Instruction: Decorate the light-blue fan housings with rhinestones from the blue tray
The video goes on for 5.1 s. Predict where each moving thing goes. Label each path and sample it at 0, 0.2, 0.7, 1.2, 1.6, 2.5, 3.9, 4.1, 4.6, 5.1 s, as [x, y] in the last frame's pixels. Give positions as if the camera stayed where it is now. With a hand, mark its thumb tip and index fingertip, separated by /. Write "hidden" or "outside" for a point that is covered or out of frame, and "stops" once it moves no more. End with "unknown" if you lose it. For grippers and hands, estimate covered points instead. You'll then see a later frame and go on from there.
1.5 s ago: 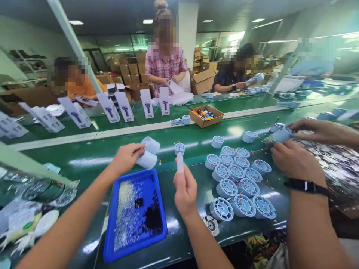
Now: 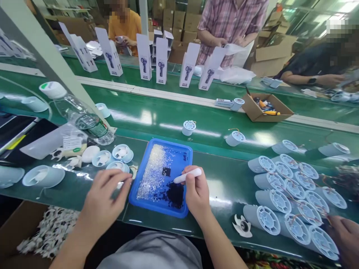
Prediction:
white rhinestone picker pen: [188, 176] [183, 170] [196, 147] [187, 144] [185, 144] [186, 145] [184, 161] [180, 162] [178, 164] [168, 155]
light-blue fan housing: [118, 169] [118, 169] [118, 169] [118, 169] [118, 169] hidden [140, 156] [144, 154] [149, 154] [160, 136]
left hand: [128, 180]/[131, 176] [136, 205]/[140, 198] [140, 211]/[141, 207] [141, 214]/[143, 212] [142, 215]/[142, 211] unknown
right hand: [190, 171]/[185, 173] [182, 169]/[179, 170] [196, 143]/[193, 145] [187, 141]/[186, 143] [182, 143]/[183, 144] [184, 143]/[183, 146] [186, 162]/[183, 158] [183, 163]/[180, 159] [179, 163]/[178, 159] [170, 159]/[162, 157]

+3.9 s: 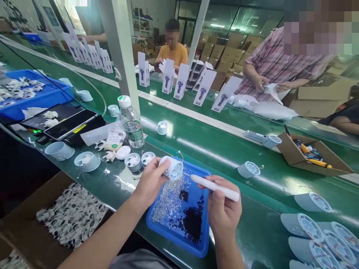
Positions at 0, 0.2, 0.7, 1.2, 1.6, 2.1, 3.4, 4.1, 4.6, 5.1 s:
white rhinestone picker pen: [214, 188] [211, 187] [209, 188] [197, 175] [211, 169] [216, 189] [199, 202] [201, 203] [205, 203] [208, 202]
light-blue fan housing: [171, 167] [176, 167] [181, 169] [200, 156] [215, 149] [197, 146] [225, 162] stops
light-blue fan housing: [163, 128] [163, 128] [163, 128] [163, 128] [163, 128] [163, 128] [130, 163] [131, 170] [131, 171] [128, 171]
left hand: [170, 159]/[166, 166] [175, 159]/[169, 167] [180, 159]/[172, 165] [194, 137]/[185, 154] [220, 142]/[208, 142] [203, 143]/[201, 138] [128, 158]/[129, 147] [130, 166]/[132, 156] [130, 166]/[133, 158] [127, 168]/[131, 157]
right hand: [217, 189]/[214, 184] [214, 189]/[212, 184] [210, 188]/[209, 183] [200, 181]/[189, 175] [211, 176]/[204, 167] [216, 185]/[213, 184] [194, 197]/[196, 202] [197, 197]/[198, 203] [199, 197]/[201, 201] [204, 195]/[206, 200]

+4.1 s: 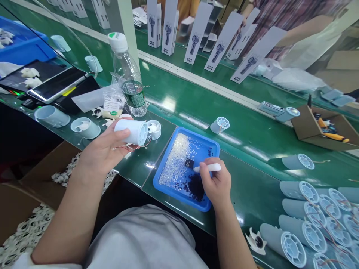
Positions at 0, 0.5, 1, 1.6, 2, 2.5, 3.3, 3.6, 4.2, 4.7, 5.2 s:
white rhinestone picker pen: [208, 168] [211, 168] [214, 167] [273, 196] [266, 208] [219, 166] [206, 175] [206, 175] [189, 181] [217, 164] [207, 166]
light-blue fan housing: [132, 132] [128, 134] [124, 135] [146, 133] [159, 132] [163, 132] hidden hidden [204, 140] [230, 110] [239, 116]
light-blue fan housing: hidden hidden [150, 91] [150, 91] [150, 91] [150, 91] [150, 91] [150, 91] [150, 91] [150, 91] [177, 104]
right hand: [203, 163]/[203, 168] [206, 163]/[207, 167] [210, 161]/[211, 166] [278, 193]/[269, 189] [269, 206]/[263, 203] [218, 166]/[217, 164] [209, 178]/[216, 173] [204, 173]/[206, 167] [188, 183]/[174, 180] [217, 163]/[215, 164] [207, 163]/[202, 165]

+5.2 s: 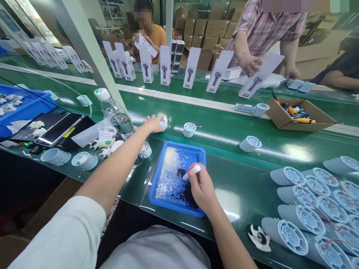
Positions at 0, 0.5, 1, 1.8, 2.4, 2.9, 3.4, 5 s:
white rhinestone picker pen: [192, 173] [196, 171] [218, 156] [201, 165] [221, 159] [217, 157] [197, 165] [195, 178]
light-blue fan housing: [163, 123] [167, 107] [150, 136] [119, 145] [128, 151] [125, 151] [102, 161] [134, 163]
left hand: [165, 131]/[164, 119] [172, 118]/[169, 104] [144, 144]/[141, 126] [135, 143]/[141, 139] [131, 146]/[135, 144] [134, 146]/[137, 145] [132, 150]/[136, 147] [155, 152]/[157, 158]
right hand: [190, 170]/[188, 173] [197, 171]/[195, 170] [218, 153]/[215, 155] [201, 164]/[202, 163] [219, 156]/[219, 158] [213, 157]/[214, 157] [195, 163]/[197, 162] [195, 180]/[196, 175]

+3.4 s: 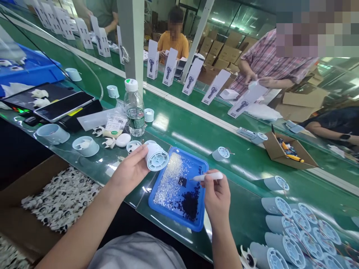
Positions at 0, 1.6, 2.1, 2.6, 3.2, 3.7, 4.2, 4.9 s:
white rhinestone picker pen: [208, 177] [212, 191] [179, 197] [182, 205] [205, 172] [204, 170] [202, 171] [200, 179]
light-blue fan housing: [156, 156] [181, 166] [184, 166] [185, 170] [197, 131] [233, 153] stops
light-blue fan housing: [149, 115] [149, 115] [149, 115] [149, 115] [149, 115] [182, 117] [171, 138] [160, 139]
left hand: [149, 147]/[154, 146] [176, 156]/[174, 162] [172, 149]/[167, 165] [188, 168]/[176, 156] [195, 126]/[192, 126] [181, 125]/[179, 114] [176, 142]/[163, 128] [153, 133]/[157, 133]
right hand: [207, 175]/[206, 174] [213, 193]/[214, 188] [177, 202]/[173, 197] [188, 203]/[172, 189] [205, 168]/[203, 170] [203, 169]/[201, 170] [201, 169]/[200, 171] [197, 176]/[198, 181]

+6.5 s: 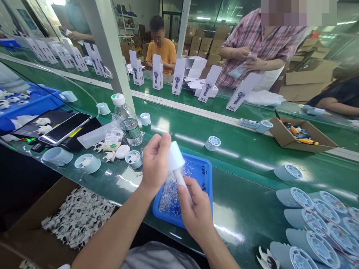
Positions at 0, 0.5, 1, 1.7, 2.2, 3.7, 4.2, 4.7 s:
white rhinestone picker pen: [182, 185] [204, 168] [202, 189] [199, 196] [203, 188] [184, 198] [200, 182] [210, 184]
light-blue fan housing: [174, 156] [201, 142] [184, 133] [185, 136] stops
light-blue fan housing: [145, 119] [145, 119] [145, 119] [157, 124] [170, 124] [176, 171] [194, 155] [175, 135]
left hand: [169, 135]/[167, 153] [211, 139]/[198, 134] [186, 140]/[186, 125] [162, 129]/[158, 121] [175, 107]/[177, 108] [164, 153]/[163, 172] [199, 148]/[190, 158] [186, 136]/[182, 125]
right hand: [179, 187]/[175, 186] [205, 177]/[201, 171] [199, 187]/[198, 186] [195, 195]/[195, 198] [196, 185]/[196, 187] [183, 204]/[170, 202] [199, 188]/[187, 188] [206, 183]/[210, 183]

